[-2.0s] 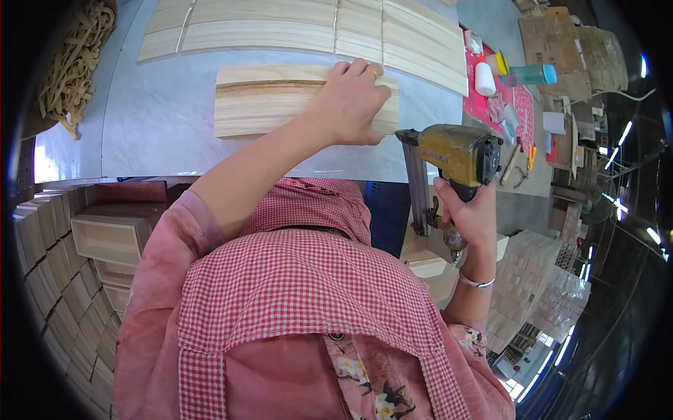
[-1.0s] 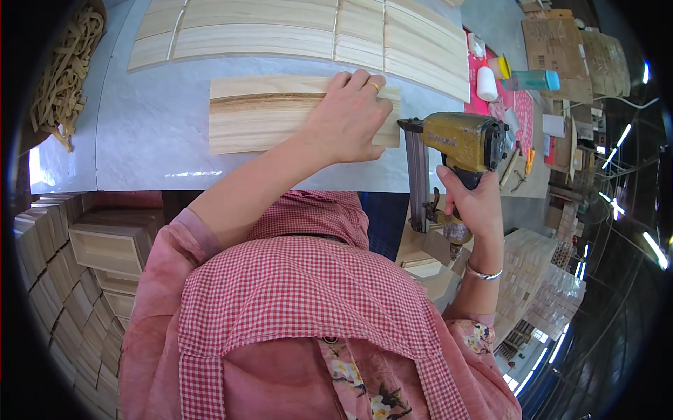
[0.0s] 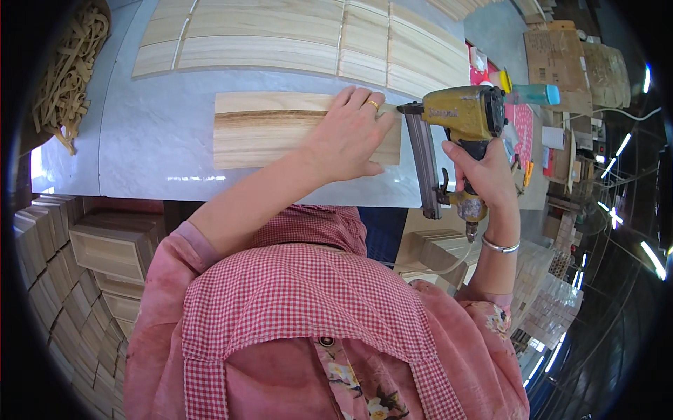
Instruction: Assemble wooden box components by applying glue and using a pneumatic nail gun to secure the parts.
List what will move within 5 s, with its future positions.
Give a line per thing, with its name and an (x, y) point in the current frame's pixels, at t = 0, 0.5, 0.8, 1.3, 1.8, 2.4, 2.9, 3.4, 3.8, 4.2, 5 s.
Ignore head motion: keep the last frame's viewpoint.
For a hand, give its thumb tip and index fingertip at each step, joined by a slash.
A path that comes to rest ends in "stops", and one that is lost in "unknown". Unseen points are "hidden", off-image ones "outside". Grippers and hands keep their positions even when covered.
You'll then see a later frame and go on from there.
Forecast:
wooden box with dark grain streak: (305, 129) (344, 134) (360, 134) (360, 133) (365, 138) (364, 134) (362, 129) (363, 130) (364, 130) (373, 134) (381, 136)
yellow pneumatic nail gun: (461, 131) (459, 185) (450, 191) (447, 198) (408, 203) (404, 197) (404, 163) (408, 119) (407, 107) (458, 119) (457, 115)
left hand: (378, 162)/(381, 120) (297, 153)/(304, 98) (319, 153)/(326, 98) (320, 154)/(328, 98) (306, 166)/(317, 100) (307, 165)/(314, 95) (311, 164)/(307, 88) (313, 152)/(275, 85) (313, 154)/(278, 90) (341, 158)/(334, 116) (364, 163)/(367, 127)
right hand: (447, 148)/(451, 151) (444, 205)/(449, 205) (433, 214)/(437, 215) (426, 216)/(431, 208) (382, 231)/(389, 218) (373, 227)/(380, 210) (372, 200)/(381, 188) (386, 150)/(397, 141) (386, 137)/(396, 130) (447, 138)/(452, 135) (451, 138)/(456, 135)

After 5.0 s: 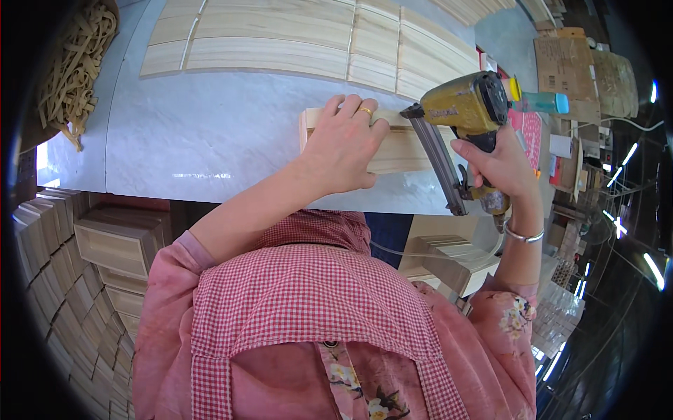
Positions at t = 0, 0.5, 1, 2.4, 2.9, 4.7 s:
wooden box with dark grain streak: (387, 142) (339, 112) (209, 98) (134, 284) (117, 287) (117, 287)
yellow pneumatic nail gun: (465, 121) (509, 167) (491, 183) hidden (489, 184) (489, 184)
grooved wooden strip that folds into a box frame: (313, 61) (313, 61) (313, 61) (313, 61) (303, 74) (302, 95)
left hand: (369, 168)/(373, 132) (306, 129)/(313, 95) (213, 136)/(201, 118) (154, 268)/(147, 265) (117, 191)/(93, 182) (228, 122)/(223, 77)
right hand: (457, 146)/(462, 142) (493, 179)/(504, 167) (485, 184)/(496, 183) (446, 104)/(460, 92) (425, 122)/(426, 103) unknown

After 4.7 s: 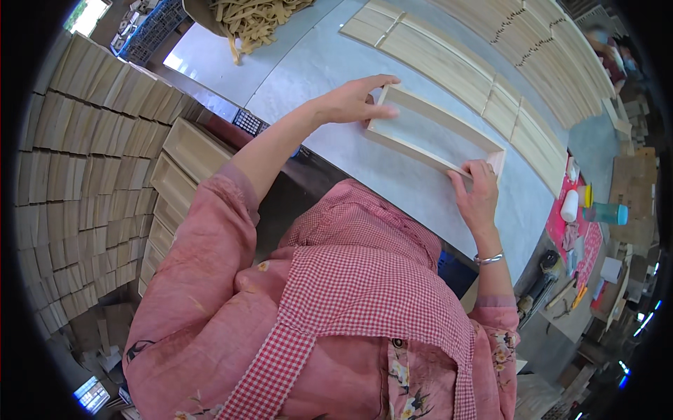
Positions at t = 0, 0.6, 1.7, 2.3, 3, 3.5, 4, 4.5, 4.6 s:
grooved wooden strip that folds into a box frame: (436, 134) (440, 137) (408, 129) (432, 151) (440, 160) (437, 162) (440, 165) (445, 156) (449, 157)
tan rubber band: hidden hidden (298, 52) (399, 92) (391, 143) hidden hidden hidden hidden
left hand: (383, 121)/(390, 88) (375, 140)/(394, 86) (381, 146)/(394, 110) (372, 164)/(384, 90) (376, 160)/(389, 111) (364, 164)/(379, 110) (352, 163)/(380, 106) (357, 140)/(365, 119) (371, 136)/(376, 125)

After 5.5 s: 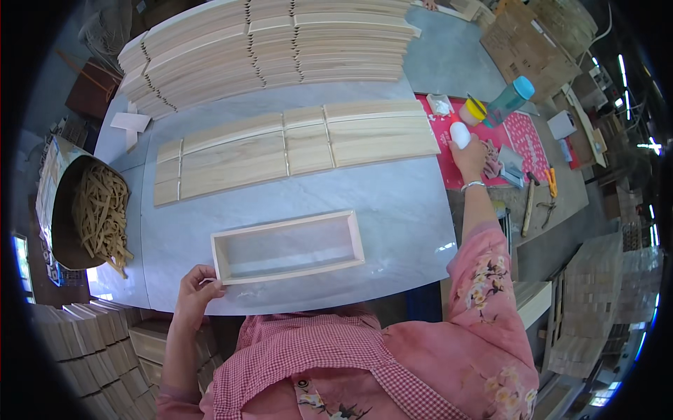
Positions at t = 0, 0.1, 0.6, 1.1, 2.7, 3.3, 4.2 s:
white glue bottle with red nozzle: (460, 134) (460, 135) (441, 172) (282, 268) (330, 217) (407, 209) (334, 272)
left hand: (221, 288)/(216, 277) (220, 287)/(213, 274) (289, 270)/(293, 253) (317, 290)/(308, 266) (316, 293)/(306, 272) (312, 292)/(300, 274) (316, 289)/(306, 268)
right hand: (459, 143)/(474, 136) (457, 144)/(473, 137) (451, 175)/(464, 164) (296, 262)/(303, 229) (339, 210)/(360, 184) (411, 202)/(433, 184) (347, 267)/(364, 240)

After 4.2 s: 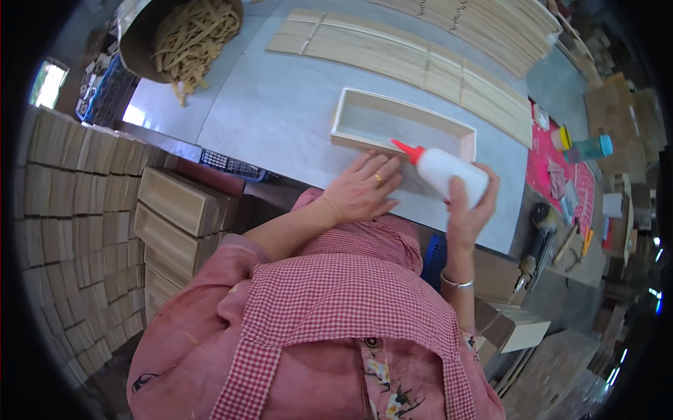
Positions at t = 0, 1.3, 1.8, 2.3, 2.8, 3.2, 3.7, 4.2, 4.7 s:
white glue bottle with red nozzle: (449, 174) (496, 201) (512, 197) (551, 143) (544, 149) stops
flat pale wooden panel: hidden hidden hidden hidden (521, 337) (523, 332) (558, 320) (415, 129) (395, 120)
left hand: (393, 199)/(395, 174) (393, 201)/(394, 174) (388, 199)/(390, 172) (381, 207)/(385, 179) (368, 195)/(373, 171) (370, 192)/(377, 169) (379, 184)/(383, 163) (327, 158)/(322, 139) (334, 140)/(330, 131)
right hand: (452, 181)/(473, 167) (497, 202)/(516, 195) (514, 198)/(532, 199) (545, 147)/(552, 154) (553, 192)/(553, 195) (529, 322)/(523, 337) (546, 316)/(543, 331) (454, 177)/(466, 114) (430, 154)/(426, 99)

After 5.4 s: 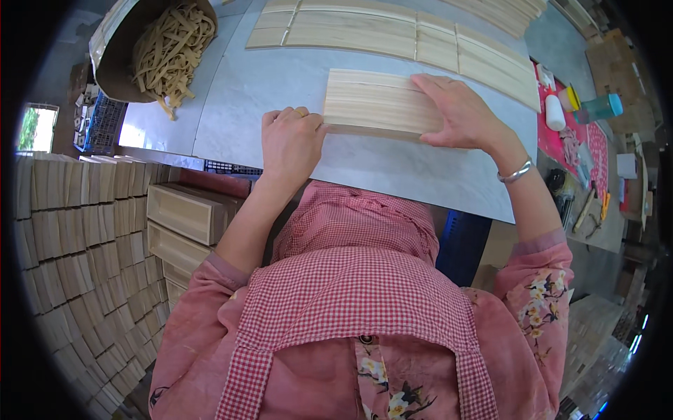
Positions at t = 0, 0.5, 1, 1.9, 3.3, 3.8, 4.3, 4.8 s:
yellow pneumatic nail gun: (560, 193) (560, 193) (560, 193) (560, 193) (557, 192) (542, 188) (532, 182) (532, 168)
flat pale wooden panel: (389, 103) (406, 105) (410, 107) (409, 109) (402, 113) stops
left hand: (324, 125)/(318, 121) (318, 125)/(314, 123) (312, 127)/(309, 124) (434, 146)/(435, 121) (458, 146)/(455, 125) (461, 145)/(457, 126) stops
right hand: (427, 130)/(415, 77) (491, 135)/(491, 126) (476, 150)/(477, 151) (463, 106)/(463, 107) (550, 204)/(559, 205) (532, 201)/(536, 207) (516, 197)/(520, 202) (518, 183)/(521, 193)

